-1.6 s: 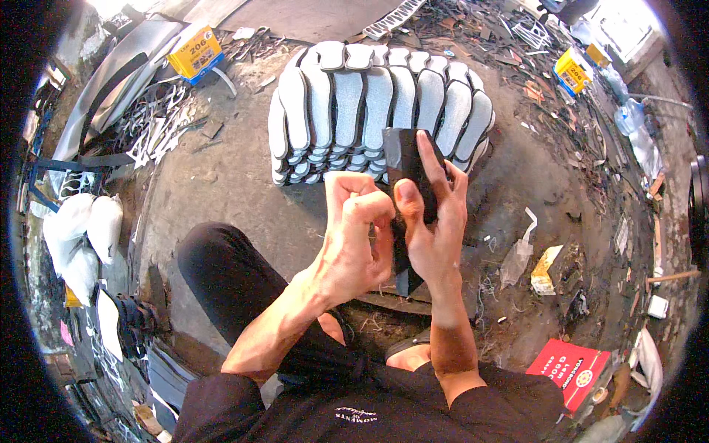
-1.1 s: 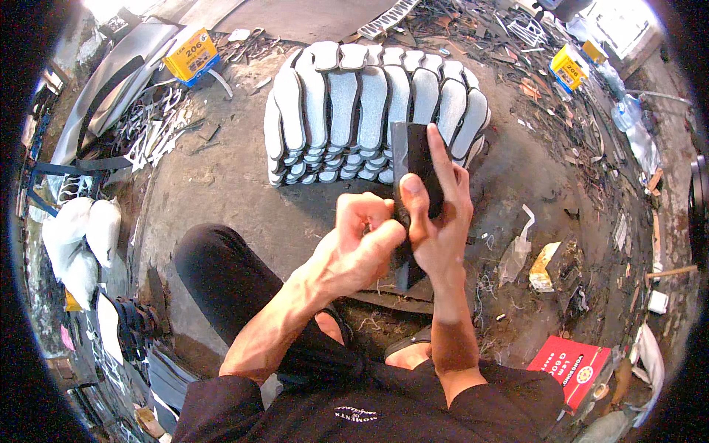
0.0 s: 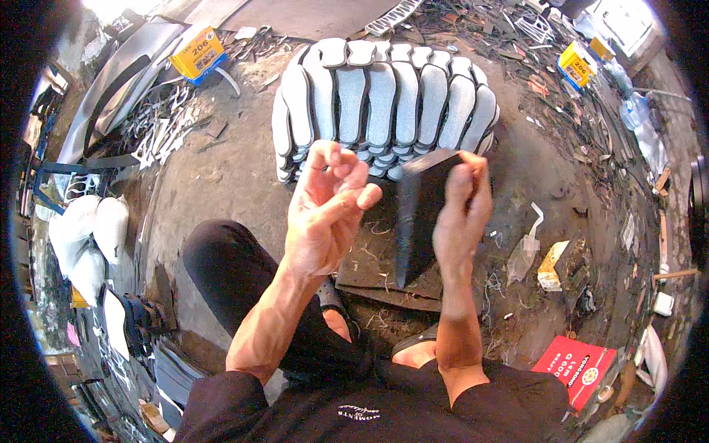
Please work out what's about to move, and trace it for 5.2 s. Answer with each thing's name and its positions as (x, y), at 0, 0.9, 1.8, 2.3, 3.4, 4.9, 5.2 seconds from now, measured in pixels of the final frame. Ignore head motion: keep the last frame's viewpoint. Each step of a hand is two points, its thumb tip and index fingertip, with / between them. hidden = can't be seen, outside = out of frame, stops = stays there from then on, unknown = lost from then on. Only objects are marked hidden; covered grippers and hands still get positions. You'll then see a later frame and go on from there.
black rectangular block: (421, 213) (402, 213) (410, 223) (438, 205) (448, 202) (487, 301) hidden
left hand: (365, 194)/(336, 159) (370, 184)/(337, 162) (391, 198)/(368, 184) (412, 205)/(400, 209) (385, 184)/(373, 203) (155, 181)/(145, 173) (258, 333)/(255, 330)
right hand: (448, 160)/(449, 155) (430, 167)/(436, 160) (441, 159)/(406, 162) (467, 146)/(450, 147) (474, 164)/(469, 158) (487, 294)/(481, 287) (477, 297)/(475, 291)

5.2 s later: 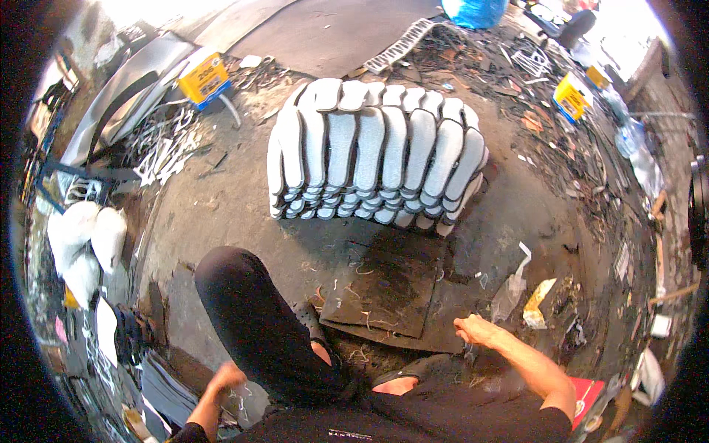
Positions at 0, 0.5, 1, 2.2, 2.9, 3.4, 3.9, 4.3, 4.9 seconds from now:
stack of dark rubber sheets: (168, 390) (168, 390) (168, 390) (168, 390) (166, 391) (164, 392) (170, 385) (176, 382) (178, 371)
left hand: (246, 357)/(243, 354) (311, 400)/(310, 402) (318, 420)/(319, 421) (185, 421)/(196, 413) (187, 422)/(198, 413) (182, 420)/(192, 412) (185, 417)/(198, 427) (187, 418)/(191, 407) (196, 401)/(194, 399)
right hand: (462, 338)/(461, 332) (459, 324)/(461, 316) (459, 324)/(462, 316) (467, 332)/(470, 321) (464, 325)/(466, 314) (468, 322)/(468, 314) (468, 322)/(467, 314) (446, 315)/(445, 302) (242, 307)/(245, 301)

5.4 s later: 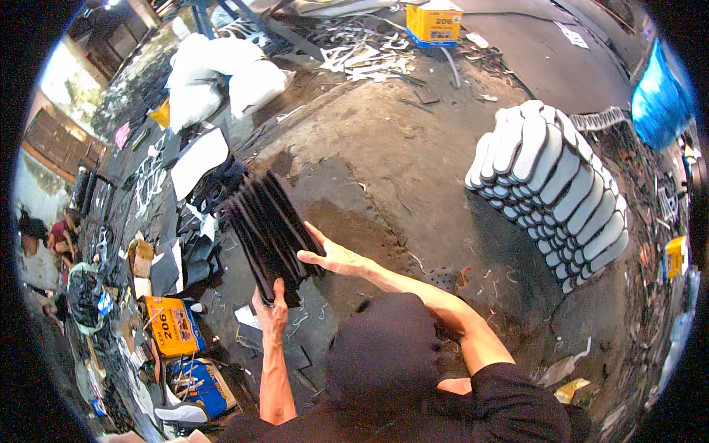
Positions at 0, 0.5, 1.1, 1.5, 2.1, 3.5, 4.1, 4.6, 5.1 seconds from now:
stack of dark rubber sheets: (271, 233) (400, 213) (425, 224) stops
black rubber sheet with traced outlines: hidden hidden hidden hidden (424, 230) (559, 284) (524, 299) (531, 297) (531, 297)
left hand: (280, 280)/(274, 273) (379, 258)/(393, 217) (405, 276)/(437, 251) (405, 277)/(412, 251) (398, 265)/(373, 240) (529, 243)/(532, 242) (481, 274)/(498, 268) (497, 283)/(508, 256) (501, 274)/(506, 254)
right hand: (301, 257)/(309, 223) (405, 248)/(395, 240) (424, 258)/(413, 251) (465, 230)/(474, 216) (455, 214)/(467, 201) (578, 300)/(577, 300) (525, 337)/(531, 325) (542, 329)/(554, 328) (542, 320)/(554, 316)

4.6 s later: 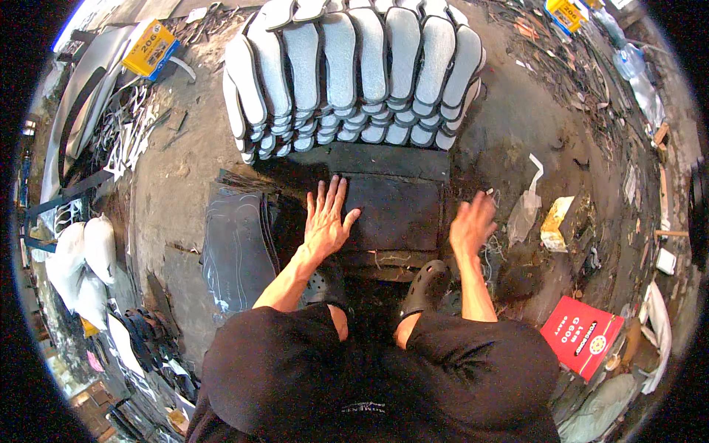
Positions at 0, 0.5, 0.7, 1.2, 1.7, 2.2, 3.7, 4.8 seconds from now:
black rubber sheet with traced outlines: (388, 213) (388, 213) (388, 213) (388, 213) (388, 213) (388, 213) (385, 190) (380, 195)
white and black sandal sole: hidden hidden hidden hidden (407, 149) (404, 222) (480, 149) (382, 229)
left hand: (354, 212)/(339, 181) (346, 204)/(334, 182) (316, 130)/(294, 107) (267, 20)/(257, 17) (354, 195)/(351, 137) (351, 221)/(362, 217) (340, 179)/(344, 179) (334, 232)/(328, 227)
right hand: (450, 202)/(464, 187) (441, 195)/(453, 177) (457, 207)/(469, 193) (431, 237)/(441, 220) (442, 224)/(438, 208) (457, 224)/(454, 212) (504, 202)/(501, 188) (427, 231)/(434, 217)

